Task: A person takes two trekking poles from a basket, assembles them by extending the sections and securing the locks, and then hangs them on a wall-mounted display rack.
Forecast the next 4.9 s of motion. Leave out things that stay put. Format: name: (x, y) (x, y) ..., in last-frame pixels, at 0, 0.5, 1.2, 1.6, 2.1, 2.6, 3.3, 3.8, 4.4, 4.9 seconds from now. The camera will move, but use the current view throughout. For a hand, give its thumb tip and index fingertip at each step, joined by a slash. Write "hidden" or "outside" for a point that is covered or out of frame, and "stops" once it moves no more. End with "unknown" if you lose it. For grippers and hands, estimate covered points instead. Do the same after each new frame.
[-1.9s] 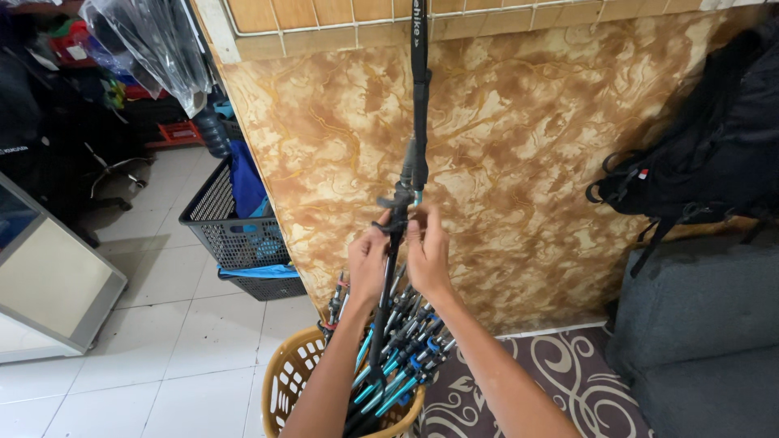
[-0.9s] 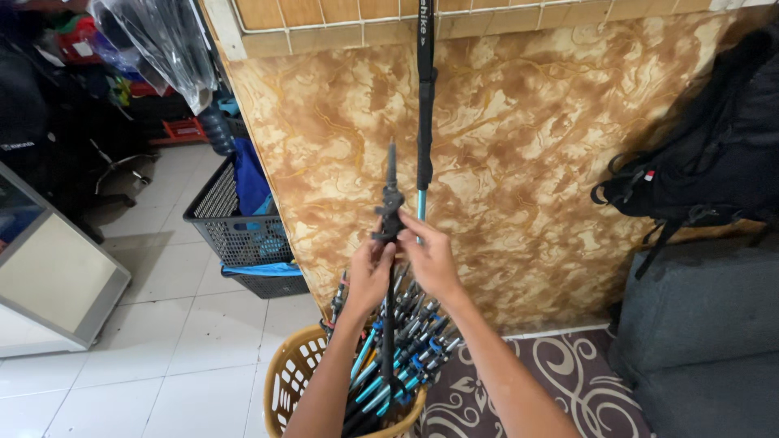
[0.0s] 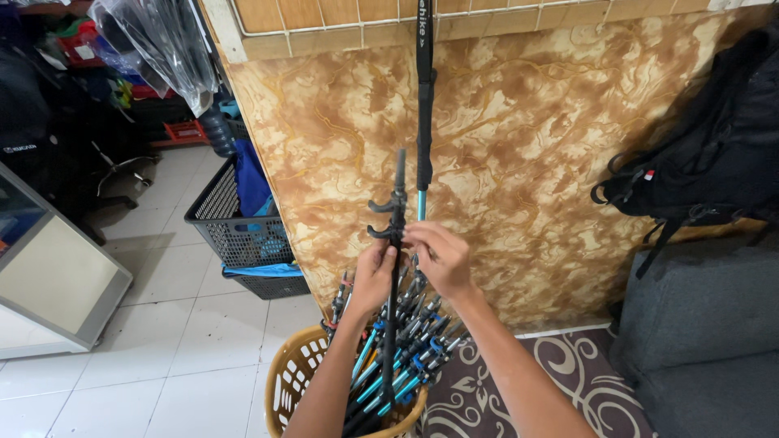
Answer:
left hand: (396, 249)/(412, 245) (363, 235)/(410, 230) (351, 213)/(401, 240) (413, 262)/(397, 236) (411, 251)/(390, 246) (403, 251)/(390, 220) (388, 233)/(407, 221) (367, 206)/(408, 233) (351, 201)/(408, 242) (395, 245)/(396, 223)
right hand: (411, 238)/(401, 241) (406, 218)/(407, 202) (398, 233)/(401, 212) (397, 229)/(409, 206) (421, 239)/(412, 251) (417, 245)/(416, 239) (408, 253)/(394, 265) (391, 264)/(380, 282) (390, 268)/(381, 284) (383, 270)/(370, 268)

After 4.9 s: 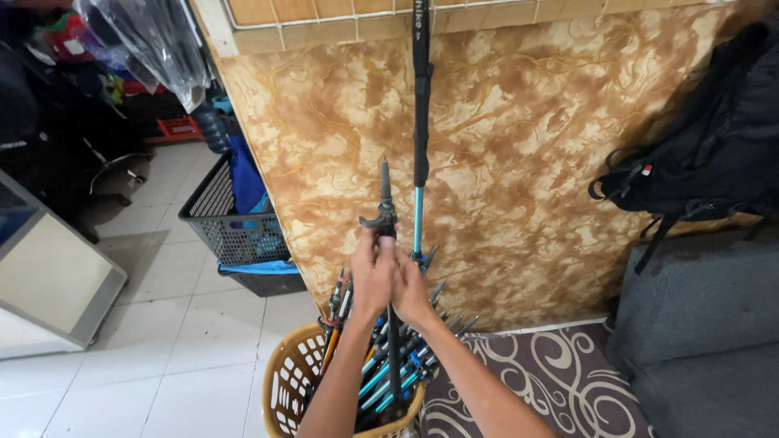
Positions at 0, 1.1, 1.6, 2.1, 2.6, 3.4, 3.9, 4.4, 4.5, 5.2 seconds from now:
black trekking pole: (391, 298) (392, 300) (393, 306) (391, 295) (401, 298) (378, 295) (372, 265) (358, 263) (355, 267) (383, 302)
left hand: (391, 243)/(392, 221) (407, 249)/(399, 216) (407, 253)/(399, 217) (400, 242)/(401, 218) (364, 230)/(374, 201) (363, 189)/(410, 217) (261, 201)/(255, 188) (355, 267)/(354, 263) (335, 272)/(339, 269) (398, 308)/(393, 281)
right hand: (379, 268)/(367, 266) (410, 225)/(411, 206) (407, 181)/(399, 174) (410, 208)/(401, 192) (392, 264)/(389, 241) (378, 260)/(371, 234) (369, 274)/(369, 298) (380, 286)/(380, 272) (401, 278)/(402, 266) (380, 256)/(387, 228)

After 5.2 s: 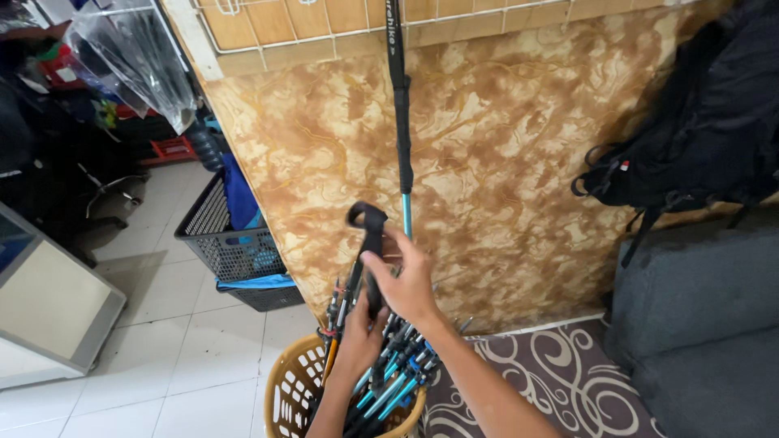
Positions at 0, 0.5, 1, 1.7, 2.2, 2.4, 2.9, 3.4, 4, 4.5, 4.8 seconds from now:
black trekking pole: (372, 307) (374, 308) (367, 318) (428, 268) (517, 162) (514, 148) (471, 166) (468, 183) (472, 167) stops
left hand: (388, 312)/(382, 286) (383, 321)/(383, 308) (376, 316)/(384, 313) (421, 256)/(429, 252) (496, 139)/(501, 142) (497, 128)/(500, 131) (491, 164)/(493, 164) (481, 193)/(482, 191) (402, 321)/(404, 315) (376, 366)/(378, 367) (376, 362)/(379, 357)
right hand: (366, 262)/(372, 235) (397, 219)/(401, 247) (396, 255)/(366, 223) (433, 100)/(453, 74) outside outside outside (469, 123)/(468, 106) (410, 314)/(408, 306) (398, 346)/(390, 332) (402, 352)/(386, 336)

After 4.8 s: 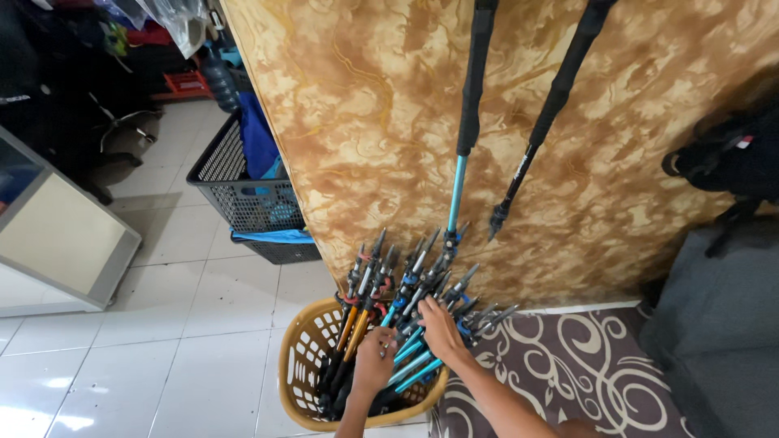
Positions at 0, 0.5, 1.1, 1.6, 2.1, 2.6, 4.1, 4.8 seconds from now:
light blue trekking pole with blue clamps: (404, 322) (397, 331) (408, 294) (410, 295) (413, 282) (428, 268) (454, 309) (438, 308)
left hand: (399, 340)/(403, 334) (387, 340)/(392, 338) (415, 295)/(423, 299) (415, 268)/(417, 247) (422, 250)/(420, 231) (443, 225)/(433, 196) (474, 271)/(440, 230) (442, 269)/(424, 215)
right hand: (427, 330)/(410, 311) (418, 307)/(413, 311) (399, 327)/(385, 320) (405, 310)/(415, 265) (421, 246)/(426, 223) (453, 211)/(447, 195) (461, 231)/(452, 225) (453, 239)/(484, 220)

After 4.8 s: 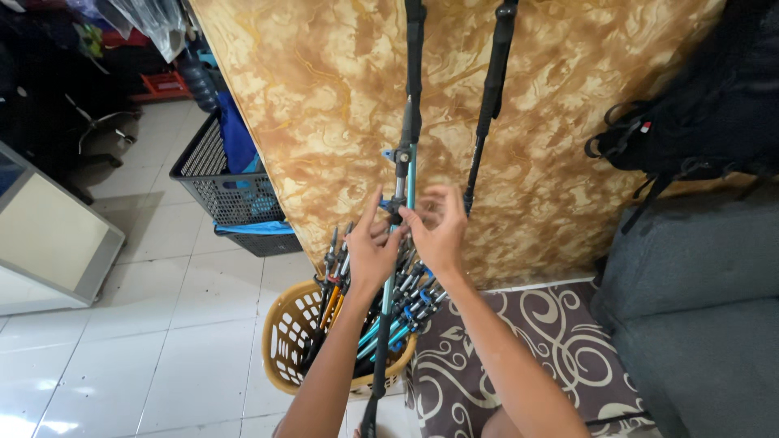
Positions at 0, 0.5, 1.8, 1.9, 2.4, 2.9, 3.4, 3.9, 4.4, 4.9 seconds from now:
light blue trekking pole with blue clamps: (391, 268) (395, 270) (395, 270) (396, 269) (393, 268) (396, 279) (400, 283) (389, 283) (402, 279) (398, 280)
left hand: (395, 236)/(379, 192) (405, 238)/(384, 198) (413, 238)/(386, 204) (418, 238)/(389, 209) (396, 224)/(412, 239) (395, 230)/(407, 244) (409, 240)/(399, 205) (406, 234)/(406, 240) (405, 227)/(405, 229) (401, 232)/(383, 198)
right hand: (400, 209)/(426, 194) (413, 208)/(408, 212) (403, 214)/(407, 211) (401, 206)/(409, 182) (384, 184)/(393, 144) (378, 209)/(383, 179) (392, 174)/(389, 175) (406, 198)/(407, 186) (410, 214)/(406, 218) (397, 216)/(399, 202)

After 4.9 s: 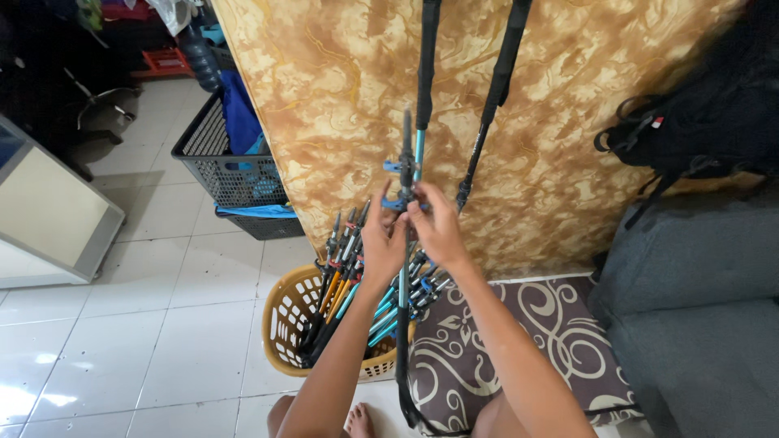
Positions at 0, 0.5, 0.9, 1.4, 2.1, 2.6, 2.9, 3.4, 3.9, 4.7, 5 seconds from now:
light blue trekking pole with blue clamps: (403, 265) (402, 244) (394, 254) (388, 256) (381, 259) (399, 270) (395, 265) (399, 274) (396, 267) (403, 257) (411, 251)
left hand: (408, 218)/(390, 183) (387, 190)/(402, 173) (358, 163)/(410, 190) (340, 165)/(404, 193) (381, 189)/(396, 204) (400, 196)/(406, 218) (399, 197)/(409, 218) (405, 200)/(412, 223) (407, 191)/(412, 210) (406, 182)/(405, 172) (394, 173)/(384, 163)
right hand: (404, 200)/(407, 187) (397, 217)/(387, 217) (385, 227)/(375, 233) (380, 233)/(369, 238) (408, 181)/(402, 171) (411, 174)/(405, 179) (406, 180)/(405, 186) (413, 179)/(407, 189) (414, 178)/(410, 190) (414, 188)/(403, 180) (412, 189)/(398, 169)

